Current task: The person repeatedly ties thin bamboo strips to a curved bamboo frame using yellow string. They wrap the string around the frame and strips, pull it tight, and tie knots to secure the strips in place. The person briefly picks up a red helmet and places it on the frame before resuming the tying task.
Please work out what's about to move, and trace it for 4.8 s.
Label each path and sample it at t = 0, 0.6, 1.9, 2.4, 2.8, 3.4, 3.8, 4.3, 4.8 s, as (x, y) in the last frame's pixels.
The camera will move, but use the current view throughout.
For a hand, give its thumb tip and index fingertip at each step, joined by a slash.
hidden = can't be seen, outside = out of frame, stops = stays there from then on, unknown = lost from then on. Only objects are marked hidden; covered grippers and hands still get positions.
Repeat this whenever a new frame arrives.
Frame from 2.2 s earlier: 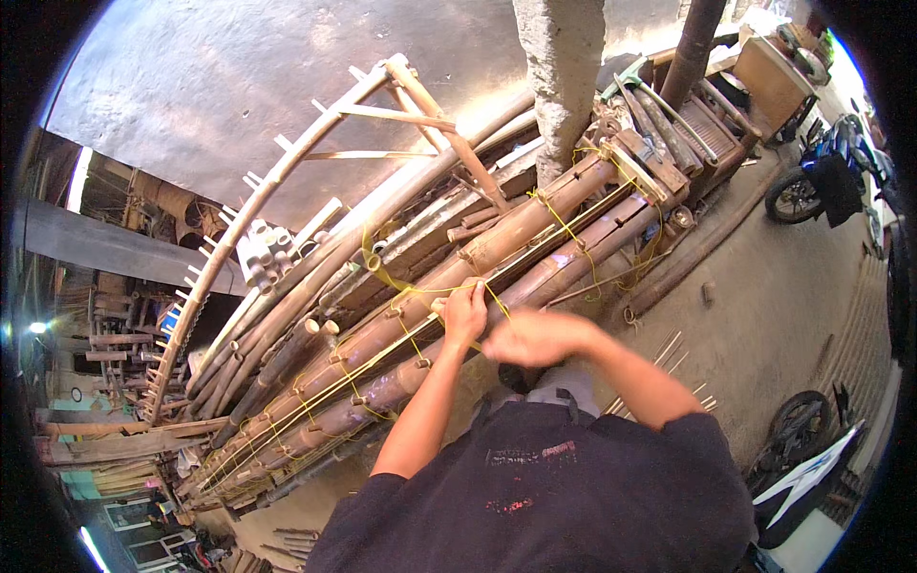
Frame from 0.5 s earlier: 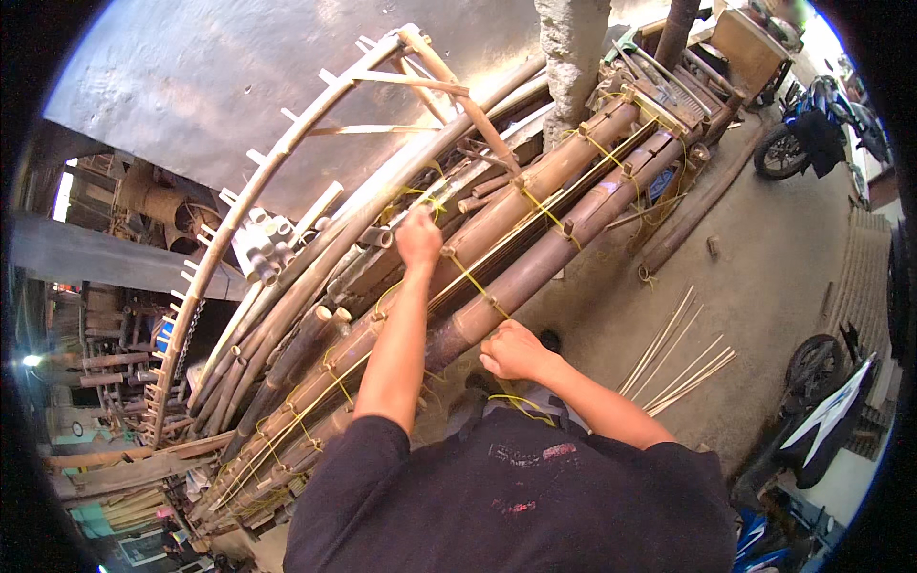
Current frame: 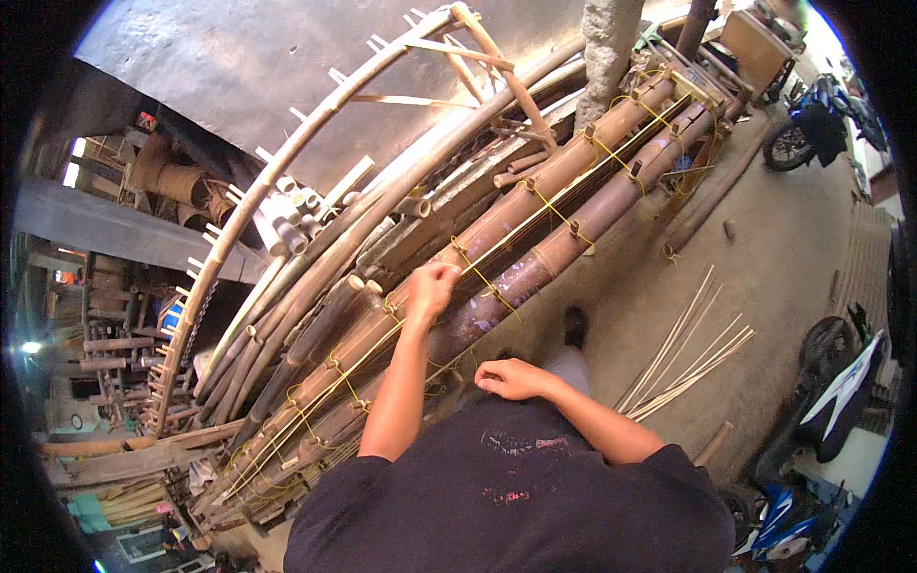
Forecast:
yellow string: (484, 281) (367, 271) (475, 271) (367, 277) (386, 364) (422, 322) (326, 347) (364, 387) (367, 357)
left hand: (454, 269)/(453, 272) (479, 269)/(475, 264) (430, 220)/(431, 227) (405, 318)/(396, 304) (407, 317)/(411, 315) (350, 293)/(349, 284) (358, 362)/(354, 361) (347, 368)/(351, 364) (319, 318)/(322, 311)
right hand: (481, 385)/(479, 380) (395, 278)/(395, 283) (458, 406)/(461, 389) (334, 324)/(354, 328) (421, 396)/(446, 399) (420, 437)/(419, 428) (290, 397)/(301, 406) (369, 441)/(388, 439) (364, 452)/(365, 444)

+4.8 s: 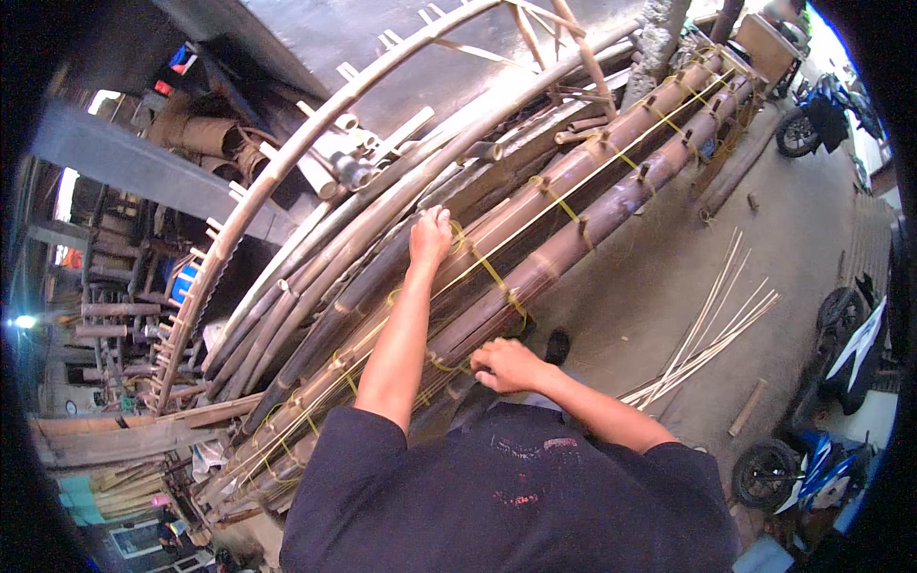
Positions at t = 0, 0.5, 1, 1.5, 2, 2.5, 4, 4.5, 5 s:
yellow string: (484, 265) (322, 325) (431, 338) (436, 309) (284, 346) (368, 382) (325, 419) (329, 404) (250, 396)
left hand: (442, 210)/(440, 207) (416, 311)/(413, 302) (409, 307)/(414, 306) (370, 274)/(364, 265) (359, 359)/(359, 350) (351, 363)/(354, 356) (301, 395)/(308, 389) (268, 371)/(271, 363) (300, 415)/(304, 408)
right hand: (483, 376)/(482, 367) (346, 324)/(365, 329) (426, 397)/(448, 401) (373, 467)/(360, 456) (290, 380)/(308, 381) (367, 441)/(387, 438) (326, 456)/(344, 460) (321, 476)/(320, 465) (258, 407)/(276, 398)

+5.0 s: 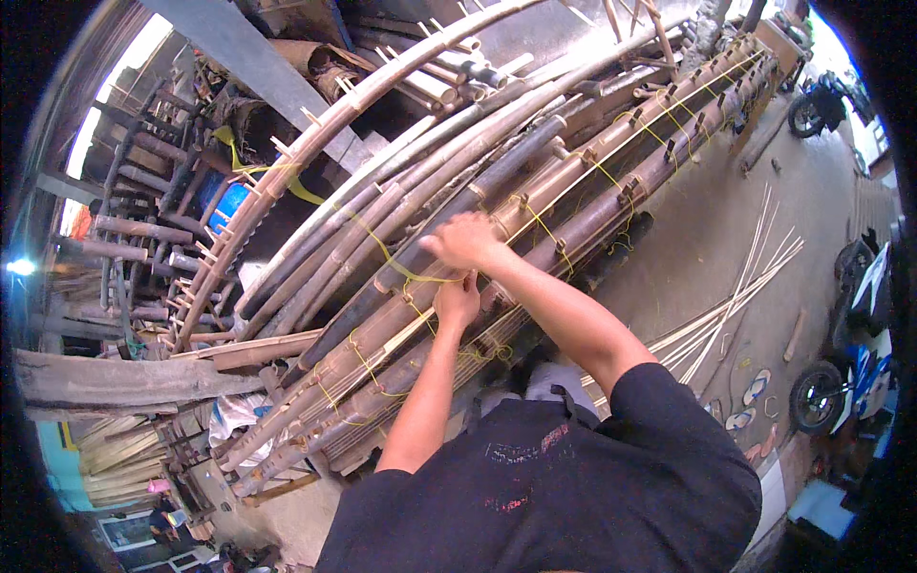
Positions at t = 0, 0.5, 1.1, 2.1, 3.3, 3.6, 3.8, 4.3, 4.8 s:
yellow string: (390, 258) (482, 288) (426, 326) (420, 321) (391, 389) (375, 367) (380, 366) (302, 360) (354, 412)
left hand: (474, 270)/(472, 267) (457, 249)/(461, 249) (413, 326)/(412, 323) (381, 253)/(383, 254) (370, 364)/(375, 362) (331, 298)/(337, 297) (333, 303)/(332, 299) (336, 402)/(339, 395) (341, 396)/(346, 395)
right hand: (426, 249)/(446, 244) (486, 348)/(502, 353) (468, 333)/(459, 339) (444, 392)/(464, 389) (388, 433)/(408, 433) (400, 431)/(415, 428) (399, 432)/(397, 422) (263, 421)/(271, 423) (346, 454)/(362, 453)

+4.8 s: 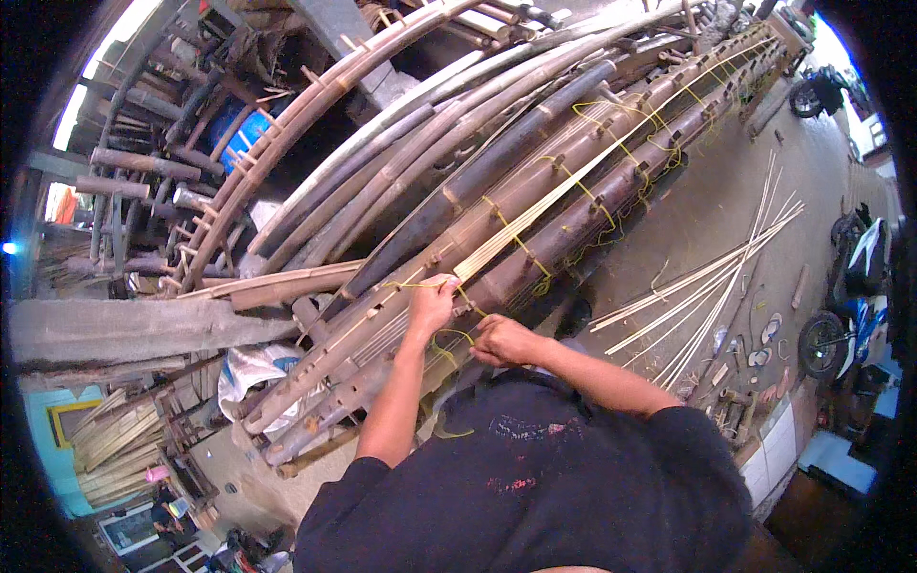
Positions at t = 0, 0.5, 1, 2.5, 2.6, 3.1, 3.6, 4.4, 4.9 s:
thin bamboo strip: hidden hidden hidden (750, 247) (752, 247) (835, 218) (829, 80) (711, 54) (762, 42)
yellow string: (470, 304) (474, 308) (656, 300) hidden hidden hidden hidden hidden hidden
left hand: (456, 284)/(457, 286) (401, 226)/(395, 227) (824, 193)/(814, 206) (761, 248)/(759, 247) (764, 246)/(762, 246) (761, 239)/(755, 240) (793, 128)/(787, 126) (662, 79)/(655, 86) (764, 42)/(756, 35)
right hand: (469, 354)/(486, 352) (553, 263)/(558, 296) (690, 269)/(683, 284) (726, 259)/(730, 265) (726, 259)/(729, 264) (811, 241)/(809, 245) (827, 93)/(823, 92) (762, 125)/(759, 128) (794, 125)/(793, 128)

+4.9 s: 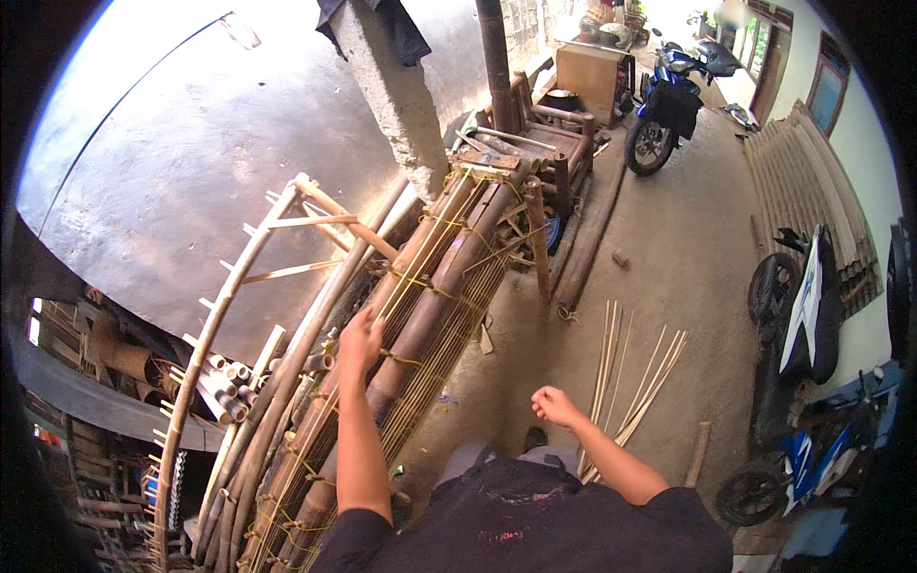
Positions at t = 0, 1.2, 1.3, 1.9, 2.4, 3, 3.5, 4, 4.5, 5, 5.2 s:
thin bamboo strip: (377, 322) (469, 211) (469, 211) (469, 211) (442, 244) (441, 239) (441, 338) stops
yellow string: hidden (380, 237) (380, 242) (449, 246) (503, 192) (491, 214) (500, 218) (412, 298) (353, 288) (417, 305) (390, 284)
left hand: (376, 325)/(366, 312) (447, 244)/(441, 244) (446, 239)/(441, 238) (391, 200)/(397, 205) (483, 205)/(475, 206) (477, 203)/(475, 207) (426, 186)/(424, 192) (418, 307)/(413, 309) (409, 302)/(411, 306) (368, 268)/(371, 280) (303, 298)/(312, 302)
right hand: (532, 396)/(532, 401) (411, 228)/(421, 228) (407, 225)/(419, 225) (490, 266)/(506, 270) (524, 171)/(519, 171) (513, 199)/(527, 199) (515, 225)/(530, 230) (449, 265)/(443, 269) (377, 278)/(393, 288) (466, 356)/(462, 348) (430, 414)/(424, 412)

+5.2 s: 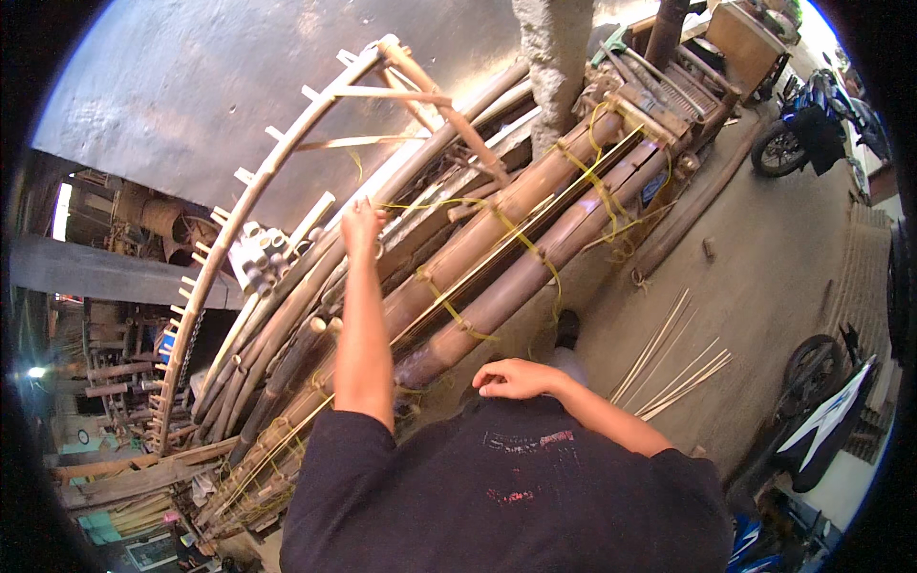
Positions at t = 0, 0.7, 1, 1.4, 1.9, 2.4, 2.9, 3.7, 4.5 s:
yellow string: (480, 208) (376, 311) (451, 307) (451, 288) (351, 350) (394, 356) (351, 389) (271, 396) (353, 379)
left hand: (365, 202)/(376, 207) (439, 298)/(441, 298) (403, 244)/(417, 247) (368, 276)/(368, 268) (391, 343)/(391, 335) (347, 304)/(359, 303) (322, 370)/(325, 366) (337, 389)/(339, 378) (309, 339)/(309, 330)
right hand: (486, 396)/(478, 385) (395, 287)/(424, 306) (458, 370)/(482, 375) (423, 430)/(418, 420) (341, 319)/(364, 310) (394, 415)/(416, 420) (388, 410)/(378, 409) (294, 366)/(317, 359) (366, 450)/(376, 448)

